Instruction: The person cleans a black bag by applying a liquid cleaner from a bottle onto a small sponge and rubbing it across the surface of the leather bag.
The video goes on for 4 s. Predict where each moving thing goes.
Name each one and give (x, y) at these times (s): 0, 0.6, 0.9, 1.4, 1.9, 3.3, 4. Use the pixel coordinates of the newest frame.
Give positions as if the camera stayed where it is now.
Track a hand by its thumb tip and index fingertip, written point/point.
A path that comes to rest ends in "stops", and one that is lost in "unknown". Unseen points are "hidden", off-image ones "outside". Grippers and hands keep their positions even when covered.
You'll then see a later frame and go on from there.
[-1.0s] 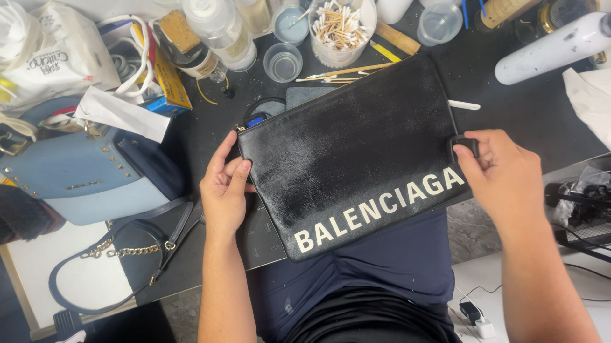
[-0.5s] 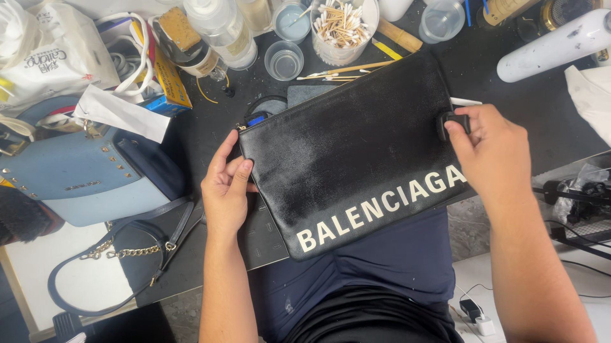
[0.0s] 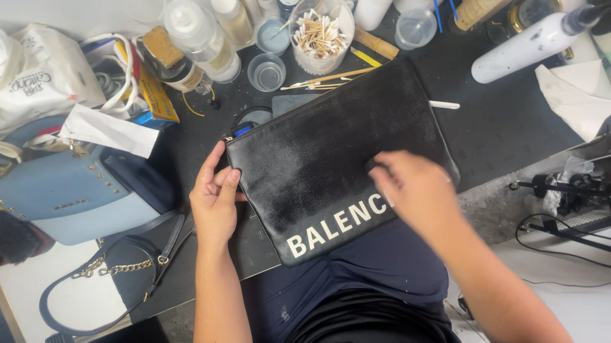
small black sponge: (374, 167) (326, 161) (308, 178) (261, 211) (386, 164) (382, 220) (255, 201)
left hand: (237, 170)/(221, 144) (239, 171)/(225, 143) (238, 171)/(222, 144) (240, 172)/(225, 145) (240, 171)/(225, 144) (330, 240)/(321, 219) (260, 209)/(252, 193)
right hand: (373, 174)/(379, 159) (319, 167)/(330, 154) (302, 186)/(309, 170) (256, 217)/(263, 202) (378, 167)/(392, 159) (388, 232)/(388, 215) (439, 145)/(455, 121)

